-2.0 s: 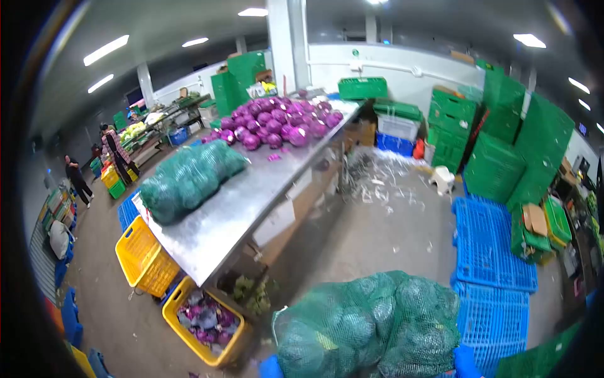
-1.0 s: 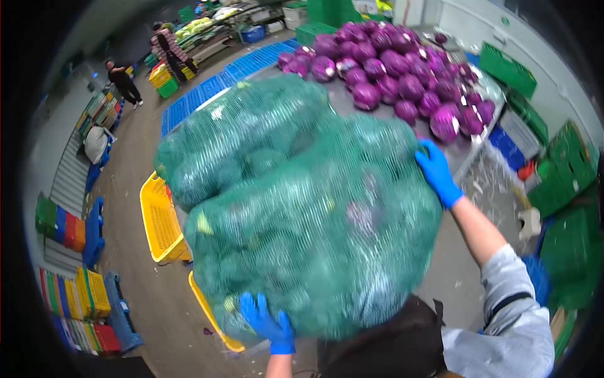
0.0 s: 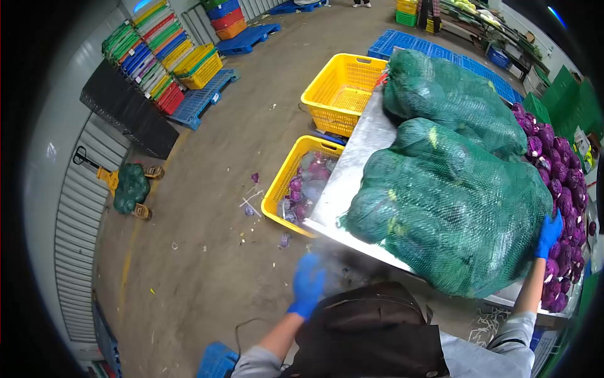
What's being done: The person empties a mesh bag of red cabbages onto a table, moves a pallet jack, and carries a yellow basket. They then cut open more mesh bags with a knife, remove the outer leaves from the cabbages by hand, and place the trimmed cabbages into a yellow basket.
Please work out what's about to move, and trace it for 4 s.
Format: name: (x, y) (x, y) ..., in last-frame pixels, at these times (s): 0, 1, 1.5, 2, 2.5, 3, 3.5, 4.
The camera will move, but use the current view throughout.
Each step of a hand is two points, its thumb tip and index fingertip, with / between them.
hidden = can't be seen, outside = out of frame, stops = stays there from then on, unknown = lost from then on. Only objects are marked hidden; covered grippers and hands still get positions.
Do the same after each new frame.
green mesh bag of cabbages: (451, 208) (469, 217) stops
left hand: (324, 271)/(319, 260) (159, 201)/(160, 204) (189, 212)/(189, 217) (194, 143)/(194, 145) (223, 105)/(221, 108) (279, 62)/(279, 65) (316, 47)/(315, 49) (353, 35)/(351, 37)
right hand: (549, 216)/(557, 207) (306, 227)/(305, 213) (289, 220)/(297, 218) (221, 168)/(225, 171) (264, 118)/(266, 124) (305, 69)/(308, 73) (326, 62)/(326, 66) (369, 47)/(370, 49)

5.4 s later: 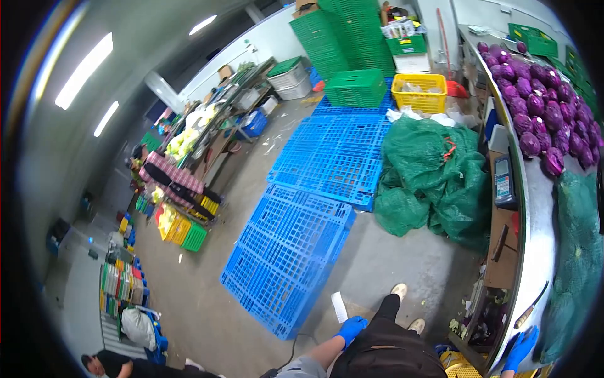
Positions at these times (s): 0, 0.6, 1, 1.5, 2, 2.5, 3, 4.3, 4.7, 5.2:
knife: (531, 306) (531, 306) (531, 306) (537, 297) (534, 297) (534, 300) (535, 303) hidden hidden (598, 165)
left hand: (365, 321)/(364, 323) (373, 273)/(373, 278) (359, 293)/(359, 299) (350, 322)/(351, 325) (357, 314)/(357, 318) (375, 275)/(375, 277) (494, 222)/(493, 221) (583, 185)/(585, 177) (586, 181)/(588, 170) (585, 181)/(587, 171)
right hand: (525, 336)/(537, 328) (516, 339)/(520, 344) (535, 321)/(547, 315) (526, 309)/(532, 301) (526, 307)/(524, 314) (527, 312)/(529, 309) (527, 308)/(531, 309) unknown

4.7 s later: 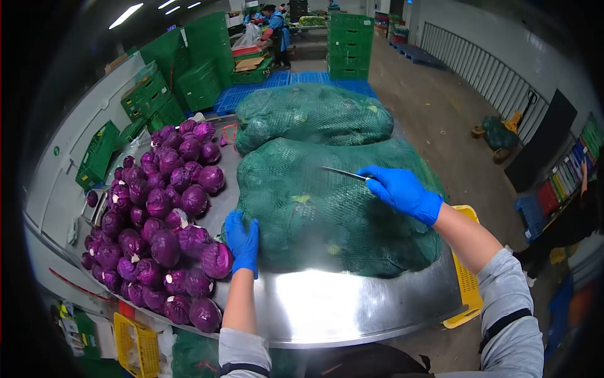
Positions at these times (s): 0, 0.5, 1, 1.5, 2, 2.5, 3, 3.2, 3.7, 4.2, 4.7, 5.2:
green mesh bag of cabbages: (338, 206) (340, 207) (337, 212) (338, 213) (339, 211) (341, 206) (349, 209) (352, 206) (356, 204) (355, 206) (346, 204) (346, 210)
knife: (351, 175) (237, 190) (253, 180) (311, 172) (371, 165) (406, 158) (382, 170) (417, 154) (445, 159) (455, 182) (465, 205) (451, 204)
left hand: (254, 223)/(239, 212) (250, 219)/(237, 208) (250, 220)/(237, 207) (249, 220)/(236, 208) (250, 221)/(239, 209) (262, 209)/(249, 199) (374, 193)/(359, 195) (381, 190)/(370, 196) (430, 189)/(413, 191) (449, 249)/(430, 242) (419, 262)/(411, 252) (428, 228)/(415, 216)
right hand: (368, 185)/(361, 172) (256, 185)/(242, 187) (270, 179)/(267, 178) (322, 175)/(322, 174) (391, 164)/(374, 161) (425, 161)/(414, 154) (396, 165)/(391, 161) (425, 153)/(416, 150) (457, 163)/(445, 157) (468, 191)/(458, 182) (464, 219)/(467, 206) (451, 224)/(448, 213)

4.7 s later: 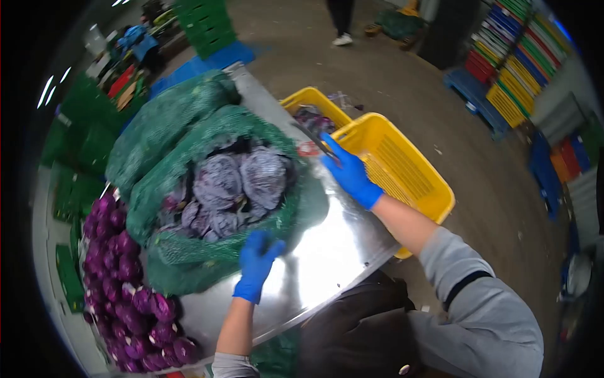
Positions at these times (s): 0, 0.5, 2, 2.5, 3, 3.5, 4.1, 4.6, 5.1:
knife: (316, 142) (283, 159) hidden hidden hidden (375, 214) (372, 208) (369, 202) (364, 202)
red cabbage: (265, 177) (267, 182) (362, 231) (341, 236) (329, 236) (353, 217) (362, 226) (366, 219) (362, 224)
large grey-purple cabbage leaf: hidden hidden hidden hidden (313, 252) (300, 263) stops
left hand: (279, 243)/(269, 233) (268, 202)/(256, 190) (380, 239)/(347, 216) (365, 245)/(329, 223) (335, 259)/(313, 238) (357, 243)/(327, 222) (370, 241)/(347, 210) (387, 226)/(356, 201) (377, 239)/(344, 212)
right hand: (322, 160)/(323, 140) (292, 184)/(291, 167) (384, 238)/(385, 234) (365, 233)/(358, 221) (378, 203)/(379, 180) (368, 223)/(377, 217) (380, 196)/(379, 184) (384, 214)/(386, 191) (379, 192)/(374, 195)

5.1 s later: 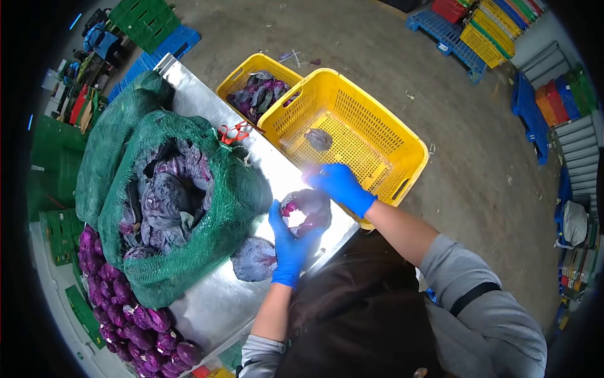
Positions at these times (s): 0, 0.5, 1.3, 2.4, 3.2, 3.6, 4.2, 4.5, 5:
knife: (296, 191) (293, 190) (306, 200) hidden (279, 205) (344, 173) (340, 175) (289, 212) (281, 198)
red cabbage: (304, 213) (306, 214) (301, 217) (307, 230) (292, 227) (292, 227) (286, 219) (292, 216) (295, 213)
left hand: (321, 230)/(279, 204) (318, 229)/(279, 205) (316, 230)/(279, 202) (321, 244)/(283, 219) (309, 242)/(273, 217) (300, 243)/(271, 215) (295, 230)/(264, 216) (307, 220)/(283, 200) (306, 217)/(282, 201)
right hand: (318, 172)/(314, 175) (308, 199)/(312, 194) (314, 203)/(313, 189) (316, 181)/(319, 181) (302, 216)/(312, 205) (339, 187)/(341, 177) (337, 187)/(341, 185) (314, 218)/(309, 190) (304, 207)/(299, 191)

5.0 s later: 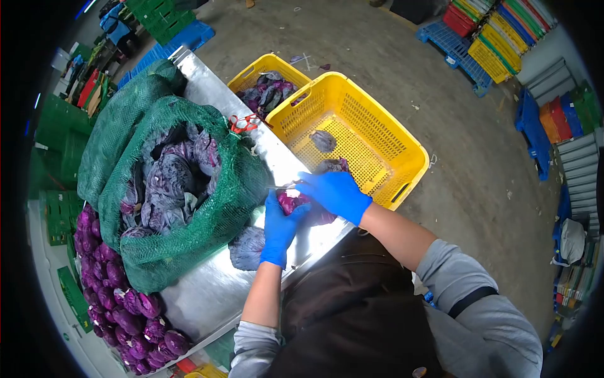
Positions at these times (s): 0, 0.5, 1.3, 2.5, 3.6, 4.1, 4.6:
knife: (285, 186) (317, 160) hidden (317, 196) (350, 158) (329, 138) (254, 195)
red cabbage: (296, 203) (298, 223) (291, 221) (287, 222) (284, 223) (267, 225) (271, 249)
left hand: (307, 207)/(285, 191) (315, 241)/(280, 206) (301, 237)/(271, 209) (277, 226)/(269, 211) (264, 240)/(266, 215) (246, 233)/(262, 211) (299, 242)/(289, 226)
right hand: (306, 196)/(302, 181) (313, 165)/(322, 171) (341, 185)/(346, 178) (318, 207)/(312, 196) (340, 165)/(341, 163) (335, 168)/(332, 164) (282, 215)/(281, 213)

